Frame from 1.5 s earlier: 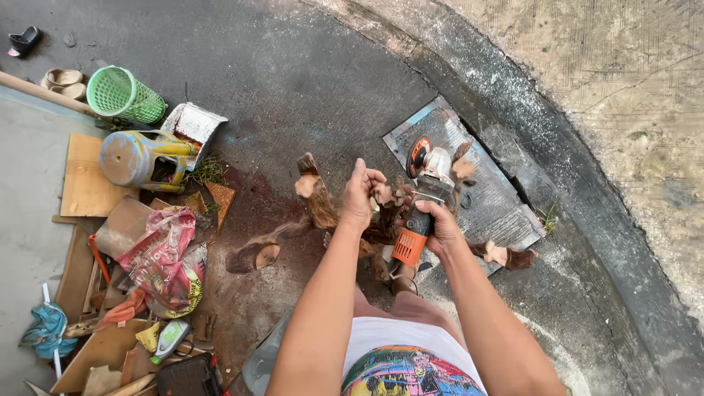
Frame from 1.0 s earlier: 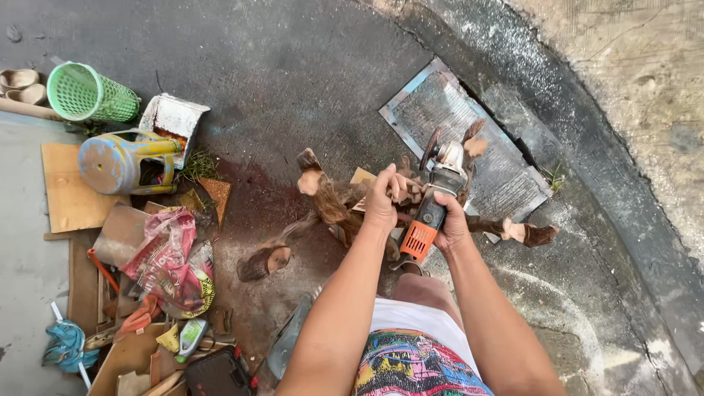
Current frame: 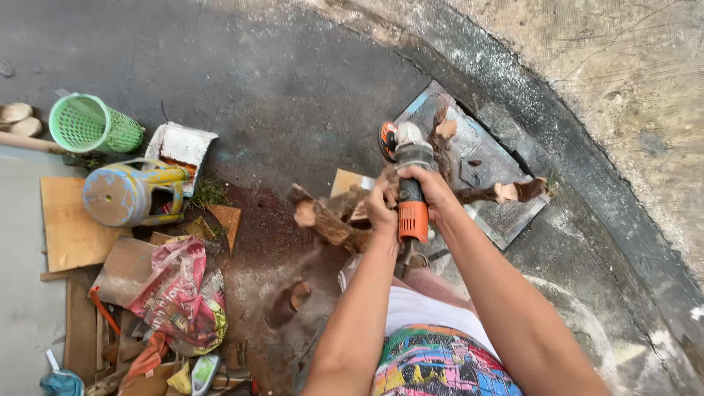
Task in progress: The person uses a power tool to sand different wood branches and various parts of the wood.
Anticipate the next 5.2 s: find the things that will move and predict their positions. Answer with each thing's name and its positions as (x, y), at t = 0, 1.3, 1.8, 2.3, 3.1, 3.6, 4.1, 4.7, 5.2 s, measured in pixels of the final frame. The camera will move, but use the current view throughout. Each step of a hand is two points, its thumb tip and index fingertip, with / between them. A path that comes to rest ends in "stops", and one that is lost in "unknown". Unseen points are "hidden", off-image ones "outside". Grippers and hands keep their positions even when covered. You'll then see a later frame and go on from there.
orange and black angle grinder: (412, 181) (400, 164) (401, 186) (434, 230) (477, 348) outside outside outside outside
left hand: (386, 185)/(398, 204) (318, 123)/(320, 132) (322, 144)/(305, 131) (338, 272)/(332, 269) (365, 388)/(358, 375) outside outside outside outside
right hand: (395, 177)/(398, 179) (384, 169)/(388, 165) (383, 194)/(390, 188) (418, 246)/(425, 234) (461, 362)/(468, 346) outside outside outside outside

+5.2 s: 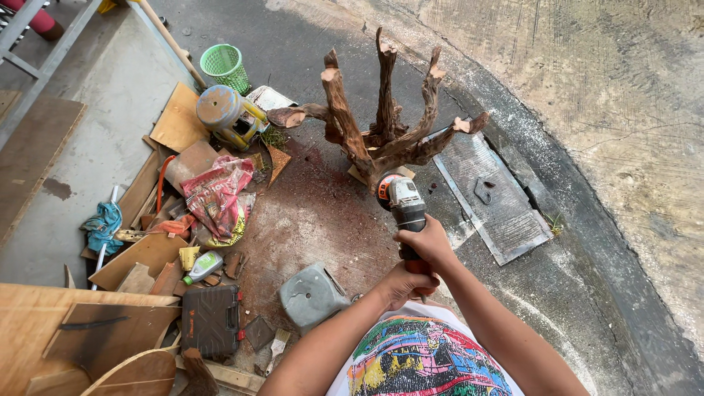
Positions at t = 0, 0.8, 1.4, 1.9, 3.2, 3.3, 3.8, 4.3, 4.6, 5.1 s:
orange and black angle grinder: (411, 228) (410, 214) (416, 160) (436, 88) (422, 68) (422, 65) (423, 62) stops
left hand: (446, 290)/(437, 274) (439, 277)/(433, 268) (442, 212)/(437, 204) (465, 132)/(461, 129) (455, 88)/(449, 91) (455, 86)/(449, 90) (457, 83)/(451, 87) (458, 80)/(451, 88) (457, 78)/(449, 89) (455, 76)/(446, 85)
right hand: (392, 242)/(406, 236) (388, 227)/(408, 222) (399, 175)/(416, 168) (427, 105)/(441, 97) (416, 82)/(428, 75) (416, 81)/(429, 75) (417, 77)/(429, 71) stops

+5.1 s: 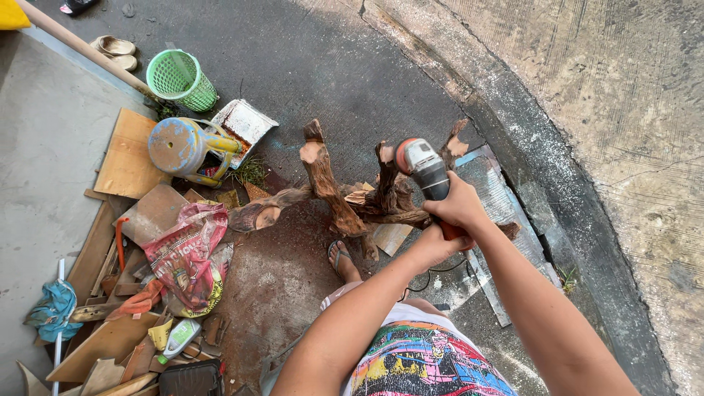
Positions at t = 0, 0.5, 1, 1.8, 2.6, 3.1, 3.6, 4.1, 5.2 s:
left hand: (486, 243)/(470, 230) (480, 240)/(462, 233) (481, 237)/(468, 231) (477, 238)/(468, 234) (480, 236)/(471, 232) (472, 236)/(463, 228) (472, 236)/(464, 231) (479, 240)/(469, 232) (479, 243)/(465, 229)

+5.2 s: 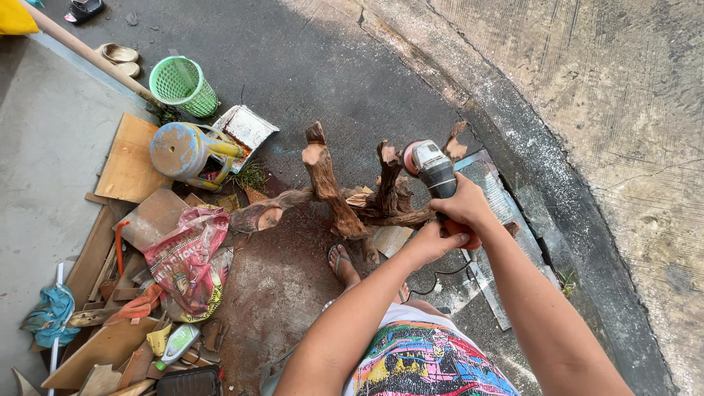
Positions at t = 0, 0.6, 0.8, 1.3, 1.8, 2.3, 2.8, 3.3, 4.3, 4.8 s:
orange and black angle grinder: (441, 187) (438, 187) (445, 192) (439, 190) (436, 187) (440, 186) (472, 246) (475, 254) (478, 183) (448, 172)
left hand: (478, 239)/(465, 227) (475, 240)/(464, 227) (475, 245)/(463, 232) (473, 242)/(461, 227) (476, 238)/(466, 229) (466, 232)/(451, 224) (395, 291)/(382, 284) (416, 288)/(402, 279) (413, 257)/(405, 246) (375, 184)/(382, 150)
right hand: (431, 210)/(446, 196) (429, 211)/(442, 196) (433, 214)/(448, 199) (429, 212)/(443, 199) (428, 212)/(441, 196) (425, 205)/(441, 192) (458, 269)/(471, 253) (466, 278)/(478, 260) (464, 207)/(481, 189) (441, 198)/(454, 178)

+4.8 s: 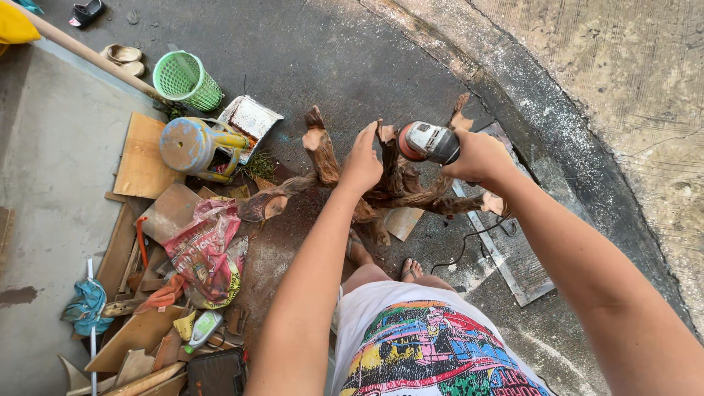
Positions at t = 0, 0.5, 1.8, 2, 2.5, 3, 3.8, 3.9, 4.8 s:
orange and black angle grinder: (448, 148) (444, 132) (449, 126) (443, 137) (442, 130) (442, 136) (435, 131) stops
right hand: (440, 177)/(455, 155) (436, 163)/(451, 136) (445, 159)/(456, 133) (443, 168)/(452, 141) (434, 160)/(446, 135) (445, 165)/(446, 141) (442, 160)/(441, 137) stops

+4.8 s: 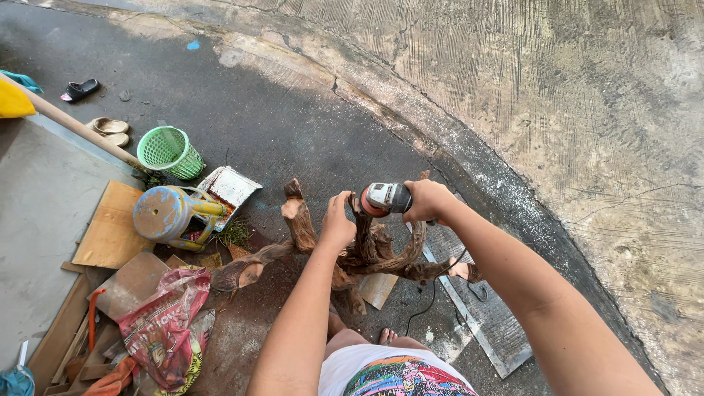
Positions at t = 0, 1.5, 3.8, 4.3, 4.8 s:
orange and black angle grinder: (401, 199) (427, 200) (417, 269) (427, 279) (419, 278)
left hand: (347, 234)/(353, 199) (344, 233)/(352, 199) outside unknown
right hand: (405, 227)/(407, 205) (421, 228)/(432, 209) (410, 289)/(420, 275) (420, 299)/(430, 283) (412, 298)/(420, 280)

